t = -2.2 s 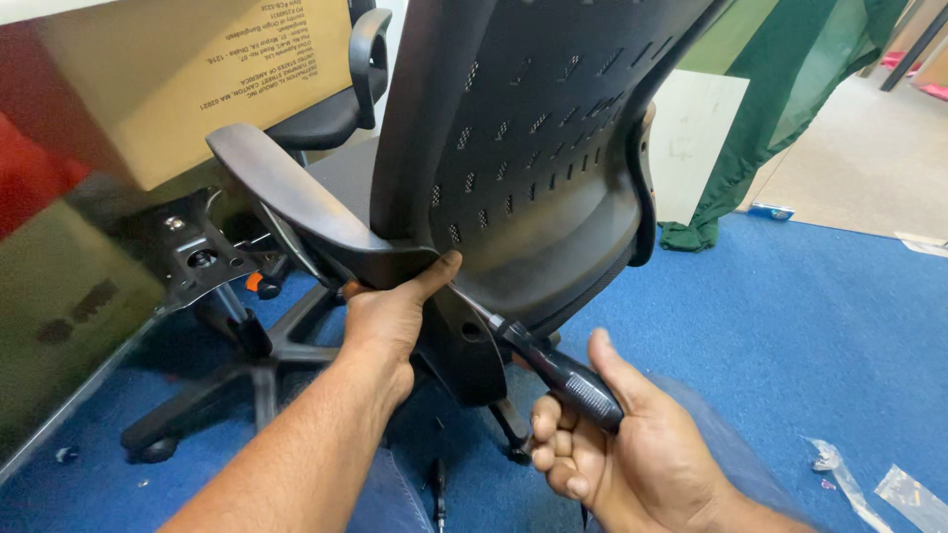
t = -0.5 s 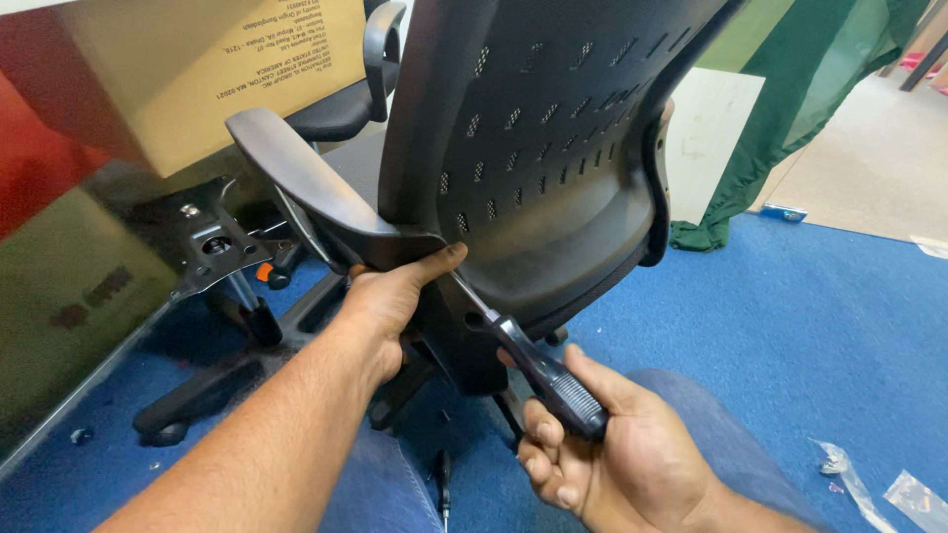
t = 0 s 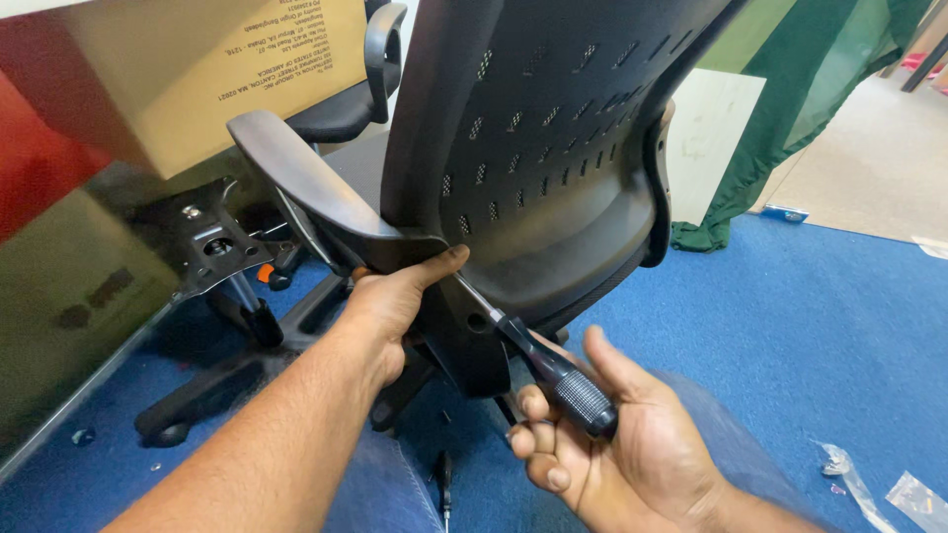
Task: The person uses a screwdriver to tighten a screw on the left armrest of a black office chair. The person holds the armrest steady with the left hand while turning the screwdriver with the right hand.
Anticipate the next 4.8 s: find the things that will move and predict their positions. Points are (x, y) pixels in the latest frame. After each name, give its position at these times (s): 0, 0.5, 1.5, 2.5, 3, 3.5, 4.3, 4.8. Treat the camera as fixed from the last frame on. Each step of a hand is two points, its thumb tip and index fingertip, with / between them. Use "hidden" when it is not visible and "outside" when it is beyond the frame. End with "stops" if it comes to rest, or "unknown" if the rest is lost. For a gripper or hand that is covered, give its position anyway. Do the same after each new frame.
black-handled screwdriver: (541, 363) (554, 338) (549, 347) (541, 349) (543, 349) (548, 337) stops
right hand: (597, 337)/(526, 357) (635, 331)/(568, 356) (590, 329)/(550, 343) (578, 346)/(557, 363) (585, 343)/(564, 369) (589, 328)/(560, 340) (611, 312)/(522, 339) (599, 316)/(552, 352)

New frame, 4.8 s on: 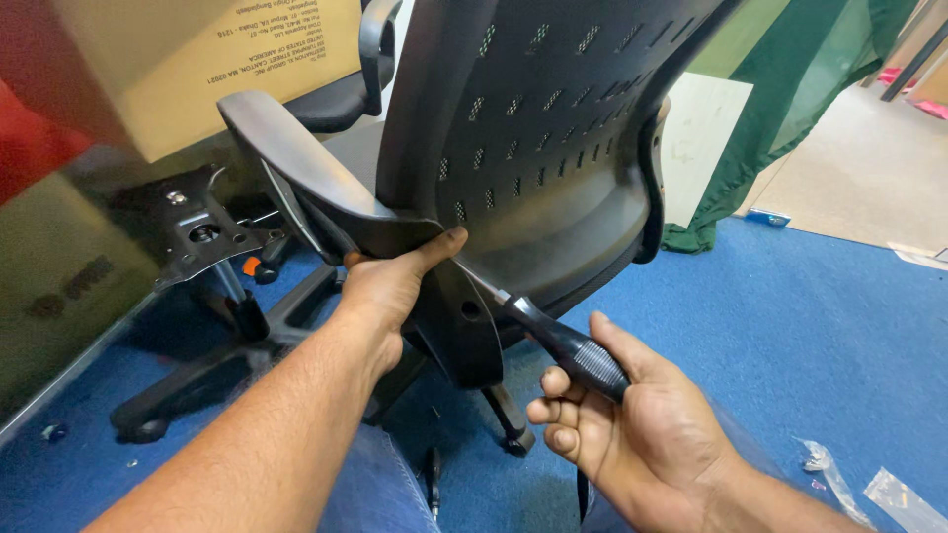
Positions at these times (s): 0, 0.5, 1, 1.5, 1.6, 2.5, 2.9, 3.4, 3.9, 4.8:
black-handled screwdriver: (550, 333) (551, 327) (548, 324) (549, 323) (549, 319) (545, 320) (552, 317) (543, 318) (551, 311) (544, 319)
left hand: (461, 235)/(406, 243) (459, 236)/(404, 238) (456, 235)/(426, 238) (458, 235)/(407, 238) (459, 235)/(407, 238) (456, 235)/(404, 238) (463, 230)/(423, 239) (455, 232)/(410, 237) (460, 232)/(397, 239) (461, 229)/(413, 238)
right hand: (597, 314)/(549, 349) (605, 322)/(572, 351) (601, 319)/(580, 347) (602, 311)/(581, 349) (600, 307)/(587, 337) (596, 301)/(567, 337) (608, 295)/(585, 324) (568, 310)/(545, 316) (605, 303)/(585, 330) (590, 302)/(538, 333)

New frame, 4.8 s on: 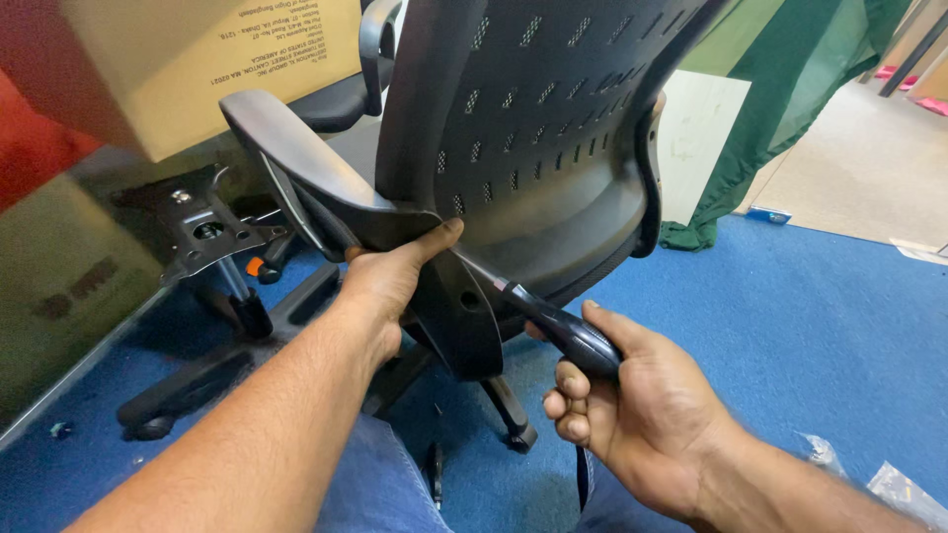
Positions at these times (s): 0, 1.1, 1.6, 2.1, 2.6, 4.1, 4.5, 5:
left hand: (461, 228)/(414, 238) (455, 229)/(409, 239) (455, 220)/(395, 240) (458, 233)/(390, 241) (456, 232)/(402, 238) (455, 232)/(398, 238) stops
right hand: (589, 299)/(537, 330) (590, 300)/(576, 330) (592, 287)/(555, 321) (606, 276)/(562, 324) (616, 279)/(553, 325) (618, 276)/(563, 313) (576, 306)/(566, 324) (577, 307)/(549, 320)

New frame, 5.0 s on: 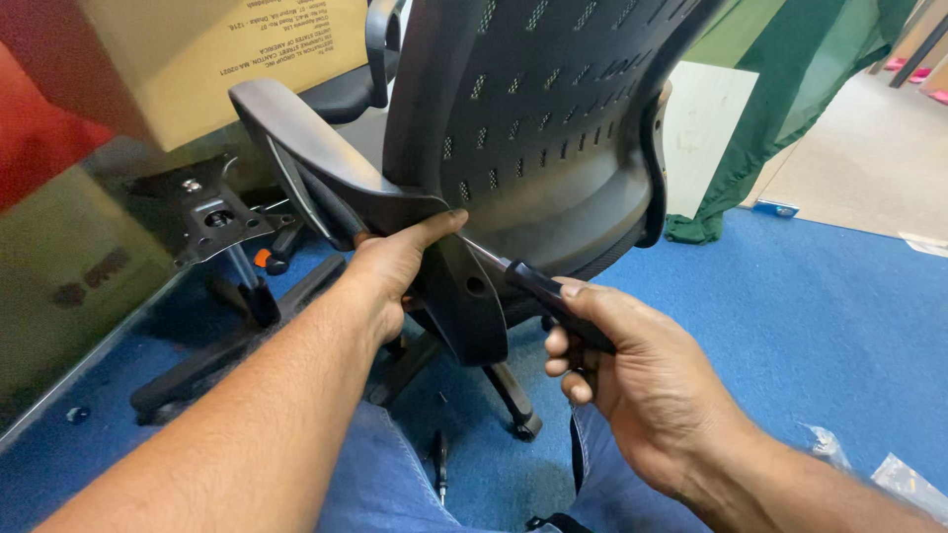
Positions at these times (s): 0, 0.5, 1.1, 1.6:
black-handled screwdriver: (544, 292) (543, 315) (537, 331) (556, 298)
left hand: (463, 217)/(400, 224) (444, 193)/(392, 215) (462, 216)/(415, 225) (464, 223)/(407, 229)
right hand: (585, 292)/(557, 306) (576, 299)/(557, 342) (566, 319)/(508, 332) (618, 279)/(555, 296)

